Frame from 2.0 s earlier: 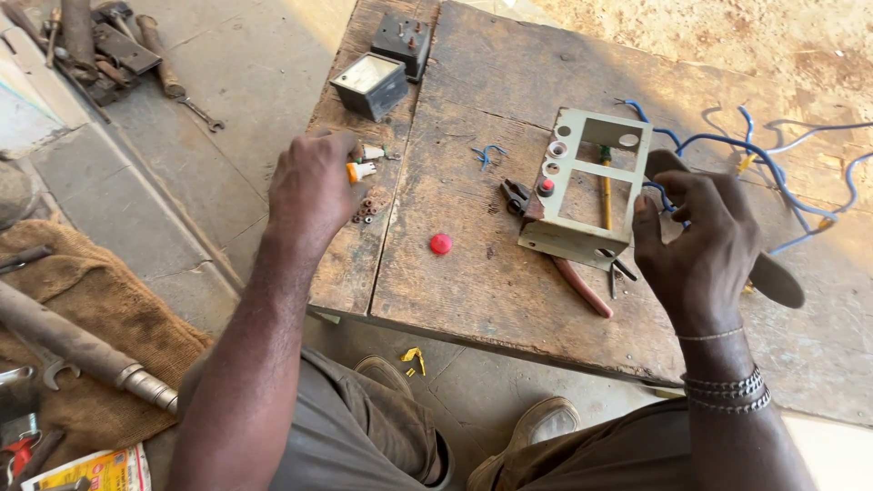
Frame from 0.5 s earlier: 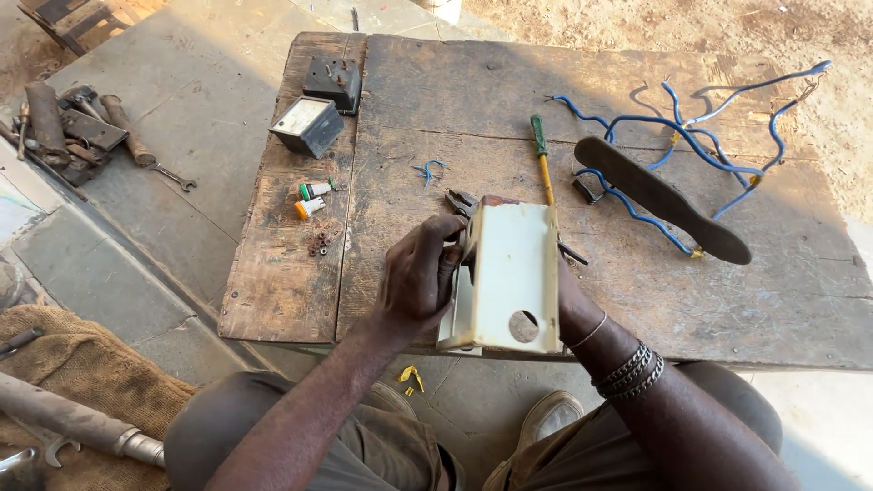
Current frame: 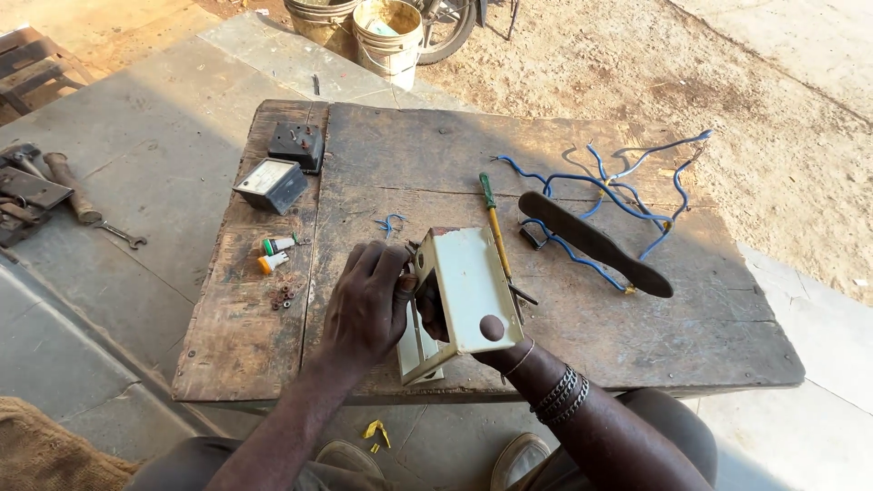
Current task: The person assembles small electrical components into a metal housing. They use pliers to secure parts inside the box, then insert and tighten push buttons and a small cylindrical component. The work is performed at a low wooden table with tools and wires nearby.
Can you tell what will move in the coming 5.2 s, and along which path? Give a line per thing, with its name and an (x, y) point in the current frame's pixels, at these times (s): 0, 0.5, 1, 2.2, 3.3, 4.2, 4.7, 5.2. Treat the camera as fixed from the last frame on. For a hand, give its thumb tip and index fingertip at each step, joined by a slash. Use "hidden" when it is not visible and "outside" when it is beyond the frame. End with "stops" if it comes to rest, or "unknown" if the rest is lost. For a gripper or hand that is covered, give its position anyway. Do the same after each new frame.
pale metal housing frame: (460, 300) (457, 291) (394, 280) (304, 296) (340, 312) (407, 312) (364, 302) (371, 312)
pliers with reddish handle: (524, 296) (524, 296) (466, 290) (382, 376) (404, 375) (450, 381) (432, 372) (443, 374)
small white cylindrical indicator lamp: hidden hidden hidden (333, 295) (371, 300) (380, 296) (385, 294) (386, 303)
left hand: (416, 271)/(406, 261) (406, 258)/(407, 269) (371, 245)/(387, 251) (293, 274)/(331, 265) (358, 274)/(380, 273) (393, 304)/(410, 302) (371, 270)/(387, 277) (377, 279)/(381, 295)
right hand: (472, 255)/(412, 259) (457, 272)/(434, 270) (454, 271)/(466, 267) (439, 440)/(369, 384) (475, 416)/(390, 378) (489, 464)/(454, 398) (500, 419)/(415, 376) (501, 429)/(428, 389)

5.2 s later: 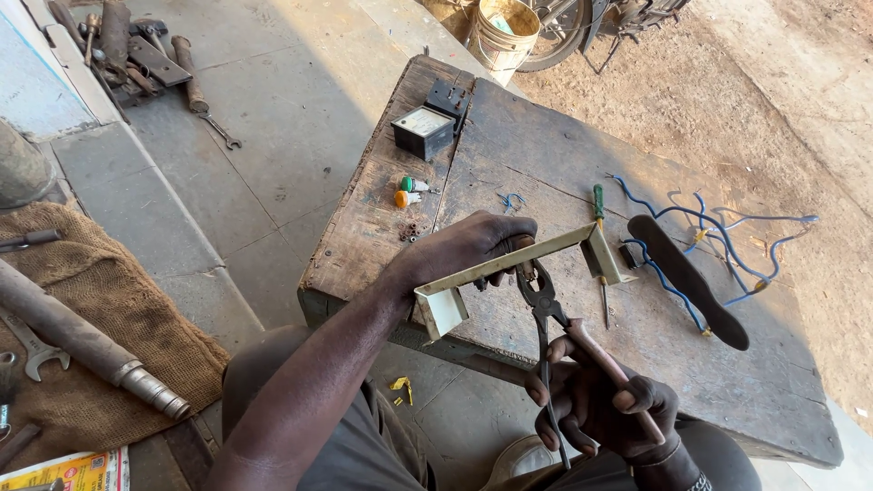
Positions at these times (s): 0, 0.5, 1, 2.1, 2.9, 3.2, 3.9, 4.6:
pale metal housing frame: (516, 270) (505, 259) (507, 275) (516, 286) (496, 269) (499, 275) (503, 289) (534, 299)
pliers with reddish handle: (562, 344) (550, 339) (558, 342) (534, 352) (575, 330) (574, 332) (563, 352) (550, 357)
left hand: (531, 244)/(526, 259) (521, 230)/(515, 245) (532, 242)/(519, 255) (513, 246)/(500, 254) (515, 240)/(528, 241) (523, 246)/(527, 250) (536, 263)/(527, 272) (522, 286)/(516, 290)
right hand: (626, 401)/(547, 352) (619, 405)/(531, 339) (632, 391)/(539, 332) (562, 404)/(518, 348) (627, 378)/(542, 325) (630, 380)/(544, 332) (618, 401)/(538, 356) (546, 419)/(533, 379)

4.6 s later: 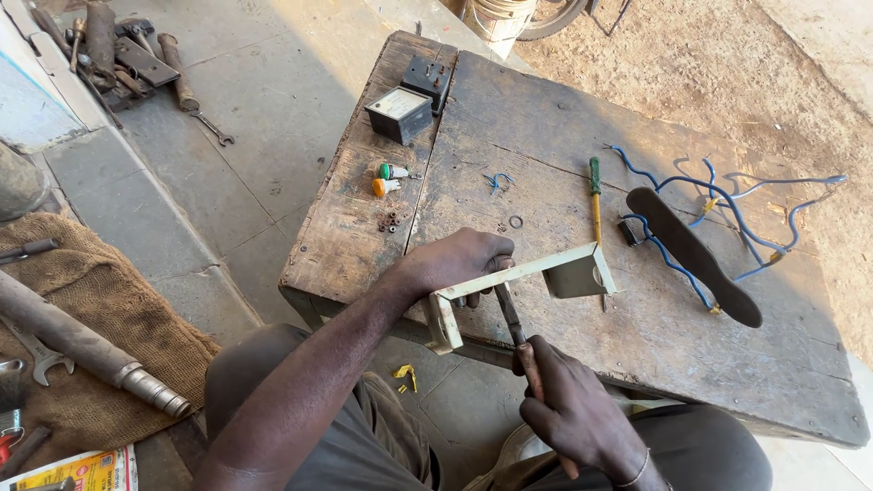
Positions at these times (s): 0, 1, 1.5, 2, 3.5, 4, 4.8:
pale metal housing frame: (518, 284) (511, 227) (513, 266) (520, 265) (543, 263) (548, 262) (567, 262)
pliers with reddish handle: (522, 348) (670, 233) stops
left hand: (505, 271)/(500, 275) (497, 233)/(509, 237) (508, 228)/(517, 241) (514, 224)/(519, 236) (538, 221)/(537, 237) (538, 230)/(541, 231) (567, 230)/(549, 234)
right hand: (534, 408)/(522, 366) (513, 244)/(519, 225) (527, 251)/(537, 229) (533, 254)/(536, 230) (553, 242)/(555, 226) (551, 242)/(558, 223) (566, 239)/(575, 229)

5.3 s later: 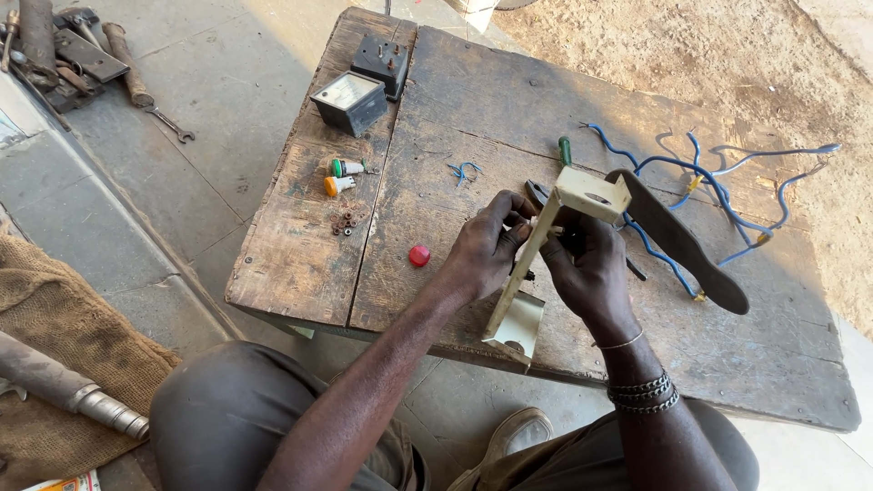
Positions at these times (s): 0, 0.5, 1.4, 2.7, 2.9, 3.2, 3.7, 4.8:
pale metal housing frame: (546, 259) (552, 258) (540, 259) (531, 252) (534, 253) (511, 252) (499, 247) (504, 249)
left hand: (528, 223)/(528, 220) (525, 229)/(531, 214) (528, 224)/(529, 215) (530, 239)/(517, 215) (519, 225)/(515, 218) (487, 204)/(506, 210) (482, 219)/(495, 202) (496, 222)/(509, 211)
right hand: (542, 236)/(550, 219) (547, 233)/(554, 219) (540, 233)/(553, 210) (519, 252)/(543, 216) (514, 254)/(543, 216) (515, 253)/(543, 205) (522, 250)/(536, 207) (521, 237)/(533, 207)

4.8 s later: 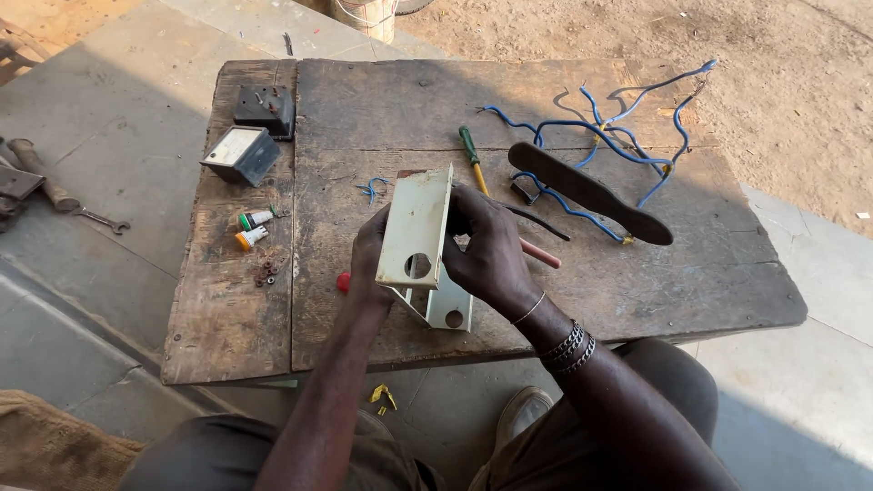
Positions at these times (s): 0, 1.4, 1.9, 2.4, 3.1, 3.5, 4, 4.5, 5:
pale metal housing frame: (423, 245) (415, 246) (442, 239) (512, 201) (535, 202) stops
small white cylindrical indicator lamp: hidden hidden hidden (415, 263) (407, 250) (352, 261) (422, 267) (405, 286) (401, 290)
dark ring nut: hidden hidden hidden (443, 277) (435, 264) (429, 257) (444, 260) (440, 277) (429, 286)
left hand: (412, 222)/(424, 208) (386, 214)/(401, 211) (403, 218)/(413, 207) (437, 279)/(433, 260) (442, 240)/(434, 243) (384, 266)/(365, 255) (439, 286)/(436, 250) (419, 301)/(405, 279) (409, 306)/(396, 275)
right hand: (432, 230)/(434, 199) (432, 229)/(434, 223) (467, 215)/(468, 214) (560, 189)/(551, 179) (447, 257)/(444, 240) (436, 263)/(433, 255) (455, 260)/(450, 253) (436, 282)/(431, 271) (416, 298)/(414, 276)

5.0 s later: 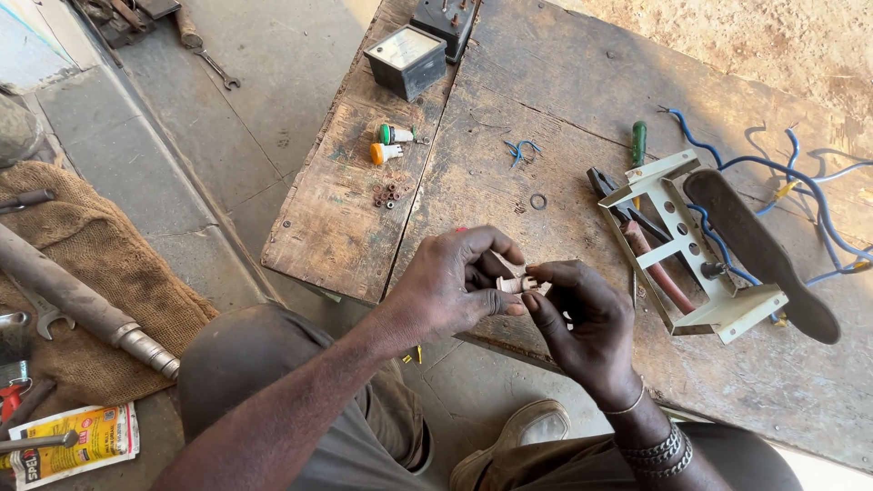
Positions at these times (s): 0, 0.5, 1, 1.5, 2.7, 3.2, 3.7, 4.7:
small white cylindrical indicator lamp: (516, 284) (529, 275) (535, 293) (534, 273) (531, 273) (529, 288) (532, 302) (526, 295)
dark ring nut: (529, 284) (540, 279) (551, 273) (562, 268) (546, 269) hidden hidden hidden
left hand: (519, 305)/(516, 266) (524, 292)/(523, 263) (538, 309)/(535, 283) (528, 290)/(526, 263) (522, 290)/(522, 262) (523, 285)/(526, 279) (528, 318)/(523, 291) (518, 309)/(515, 286)
right hand: (529, 299)/(533, 274) (534, 300)/(543, 262) (542, 312)/(552, 289) (566, 290)/(573, 270) (552, 294)/(560, 274) (541, 308)/(543, 293) (545, 288)/(529, 300) (543, 280)/(532, 255)

